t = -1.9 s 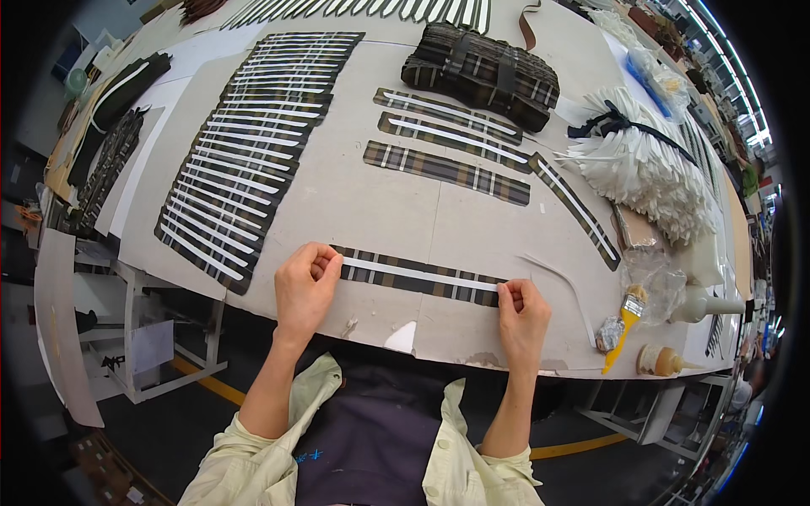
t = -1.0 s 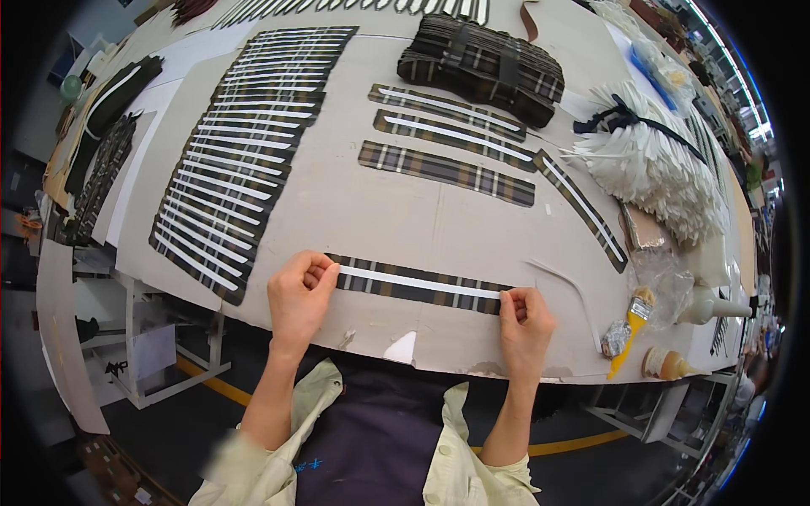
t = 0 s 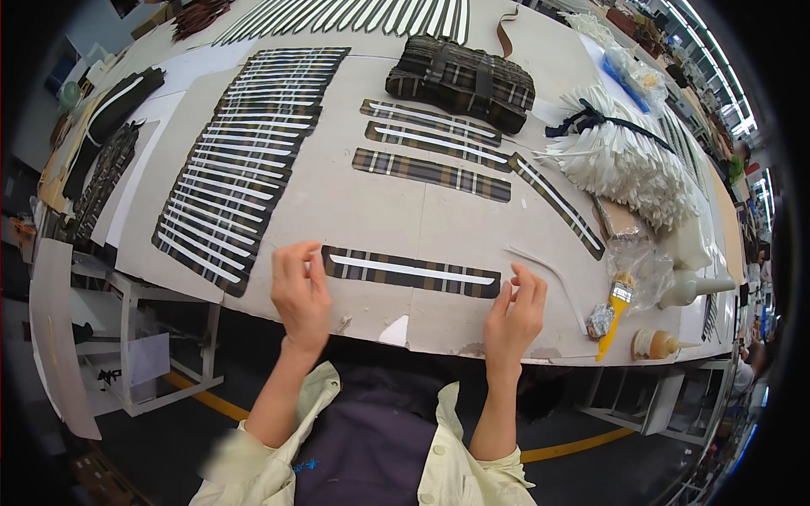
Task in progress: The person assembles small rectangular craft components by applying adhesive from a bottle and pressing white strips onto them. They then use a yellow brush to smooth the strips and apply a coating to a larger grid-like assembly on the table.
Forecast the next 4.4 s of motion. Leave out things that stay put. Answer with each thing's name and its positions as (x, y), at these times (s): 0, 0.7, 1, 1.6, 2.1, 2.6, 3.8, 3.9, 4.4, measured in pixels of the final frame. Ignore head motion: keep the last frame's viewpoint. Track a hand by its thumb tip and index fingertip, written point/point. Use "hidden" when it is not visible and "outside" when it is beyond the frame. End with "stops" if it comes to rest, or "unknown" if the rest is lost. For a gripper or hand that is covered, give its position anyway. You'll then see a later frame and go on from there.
plaid fabric strip: (411, 273) (411, 273) (414, 275) (429, 187) (424, 211) (417, 206) (198, 267) (199, 266) (203, 271)
thin white strip: (411, 271) (411, 271) (414, 274) (429, 184) (424, 209) (417, 205) (199, 264) (200, 263) (205, 269)
left hand: (326, 259)/(325, 245) (334, 286)/(340, 263) (326, 274)/(314, 261) (341, 175)/(328, 170) (337, 197)/(330, 182) (343, 195)/(336, 184) (157, 245)/(146, 239) stops
right hand: (502, 285)/(506, 268) (495, 305)/(492, 283) (504, 287)/(509, 279) (525, 204)/(532, 202) (511, 223)/(515, 221) (451, 189)/(449, 183) (245, 291)/(244, 269) (245, 292)/(244, 271) (249, 297)/(246, 277)

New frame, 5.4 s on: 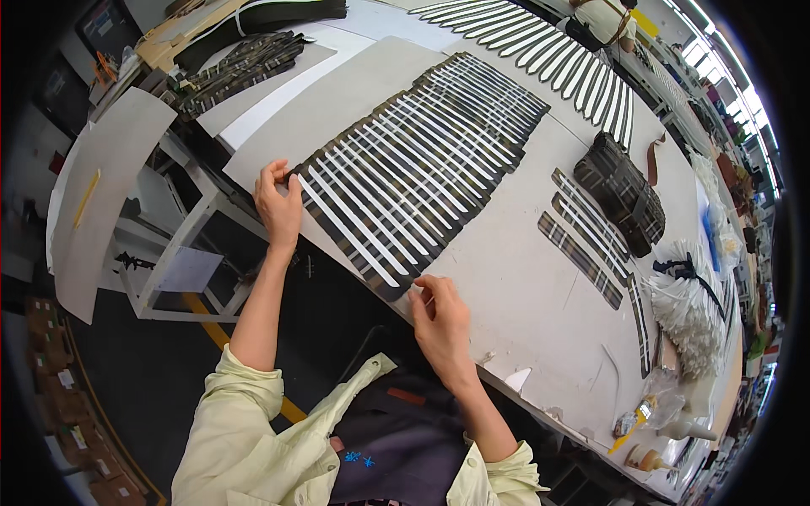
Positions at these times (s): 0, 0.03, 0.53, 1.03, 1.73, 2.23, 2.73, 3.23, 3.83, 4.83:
plaid fabric strip: (581, 259) (581, 259) (580, 261) (621, 251) (546, 334) (536, 323) stops
amber glue squeeze bottle: (645, 458) (645, 458) (645, 458) (645, 458) (645, 458) (645, 458) (645, 456) (649, 428) (573, 370) (522, 369)
left hand: (293, 177)/(284, 164) (294, 177)/(285, 163) (446, 202)/(452, 190) (549, 232)/(546, 226) (523, 293)/(526, 275) (497, 280)/(499, 263) (484, 276)/(484, 258) (481, 275)/(482, 257) (466, 297)/(481, 287) (464, 299)/(476, 288)
right hand: (417, 296)/(420, 284) (420, 297)/(424, 285) (560, 240)/(563, 238) (634, 254)/(632, 250) (536, 326)/(546, 314) (649, 441)/(651, 443) (644, 469)/(647, 441) (645, 439)/(652, 422) (548, 378)/(593, 352) (488, 384)/(544, 357)

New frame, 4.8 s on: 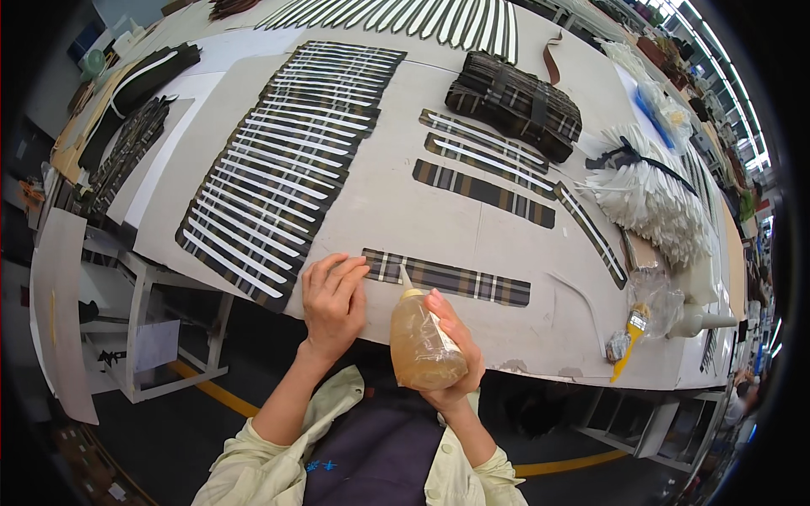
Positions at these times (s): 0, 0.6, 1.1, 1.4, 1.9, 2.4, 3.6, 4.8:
thin white strip: (586, 301) (586, 301) (586, 301) (586, 301) (586, 301) (597, 318) (447, 289) (444, 276)
amber glue squeeze bottle: (424, 340) (512, 357) (645, 387) (703, 413) (660, 373) stops
left hand: (357, 283)/(363, 268) (351, 281)/(361, 269) (349, 277)/(355, 265) (341, 271)/(345, 254) (329, 269)/(326, 243) (403, 295)/(407, 275) (366, 270)/(363, 273) (366, 260)/(358, 263)
right hand: (391, 366)/(442, 321) (474, 363)/(524, 344) (622, 393)/(653, 385) (697, 428)/(707, 397) (669, 368)/(672, 343) (574, 297)/(578, 294) (523, 298)/(521, 301) (519, 289)/(522, 291)

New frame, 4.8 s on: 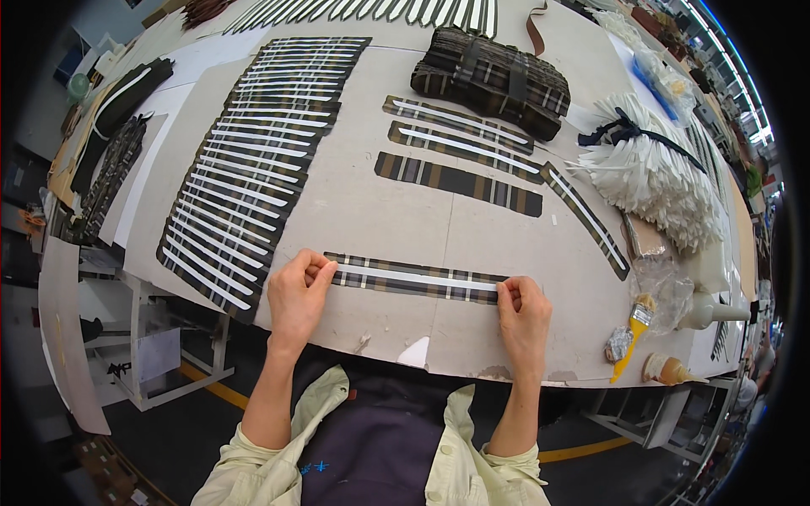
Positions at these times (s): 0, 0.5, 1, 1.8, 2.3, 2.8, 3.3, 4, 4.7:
plaid fabric strip: (416, 278) (416, 278) (416, 278) (416, 278) (416, 278) (416, 278) (445, 236) (450, 214) (450, 214)
plaid fabric strip: (459, 182) (459, 182) (459, 182) (459, 182) (459, 182) (459, 182) (459, 182) (463, 181) (679, 222)
thin white strip: (416, 277) (417, 277) (416, 275) (420, 275) (420, 275) (420, 275) (446, 234) (450, 212) (450, 212)
left hand: (332, 265)/(325, 268) (331, 264)/(324, 269) (318, 262)/(314, 256) (459, 313)/(479, 288) (333, 293)/(338, 270) (336, 273)/(323, 266) (352, 224)/(343, 225) (368, 195)/(354, 177) (538, 204)/(532, 184)
right hand: (503, 286)/(507, 288) (501, 287)/(505, 289) (498, 286)/(502, 290) (502, 310)/(501, 291) (505, 306)/(502, 291) (533, 283)/(537, 282) (538, 252)/(542, 254) (426, 172)/(430, 168) (710, 232)/(696, 203)

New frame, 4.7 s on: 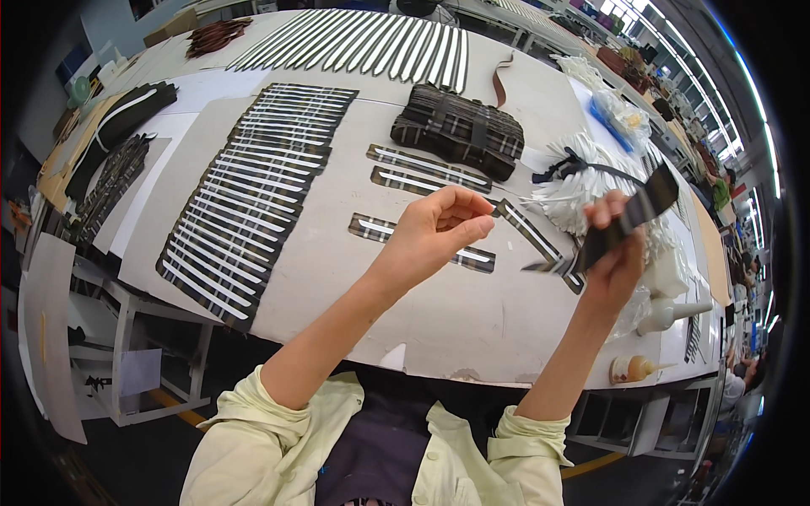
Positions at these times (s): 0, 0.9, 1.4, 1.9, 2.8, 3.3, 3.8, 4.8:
plaid fabric strip: (614, 230) (419, 304) stops
amber glue squeeze bottle: (634, 369) (634, 369) (649, 364) (658, 378) (448, 336) (402, 339) (396, 350) (493, 374)
left hand: (488, 222)/(485, 210) (346, 284)/(341, 265) outside outside (282, 442)/(297, 445) (347, 309)/(347, 296) (346, 310)/(347, 296) (336, 309)/(341, 296)
right hand: (633, 227)/(619, 208) (541, 312)/(543, 306) (653, 377)/(655, 348) (661, 411)/(669, 345) (434, 354)/(486, 312) (380, 351)/(430, 317) (370, 364)/(421, 332) (474, 367)/(518, 363)

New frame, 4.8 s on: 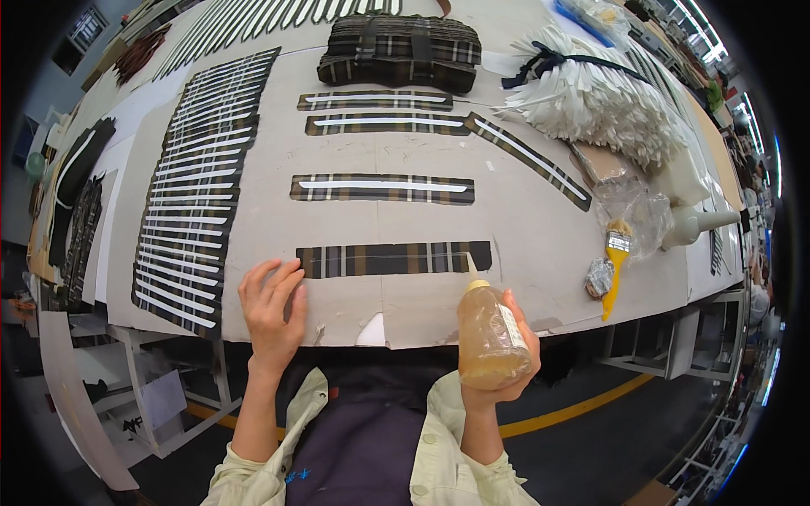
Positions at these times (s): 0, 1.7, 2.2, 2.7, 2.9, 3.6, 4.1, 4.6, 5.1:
thin white strip: hidden hidden hidden (359, 335) (350, 335) (397, 262) stops
amber glue squeeze bottle: (490, 338) (665, 293) stops
left hand: (299, 291)/(300, 276) (264, 303)/(260, 296) (479, 346)/(494, 316) (404, 335)/(414, 334) (373, 338)/(378, 335) (317, 268)/(310, 269) (311, 263)/(306, 267) stops
right hand: (465, 331)/(520, 318) (571, 107)/(576, 110) (573, 255)/(575, 246) (456, 360)/(455, 353) (454, 338)/(451, 336) (486, 259)/(488, 261) stops

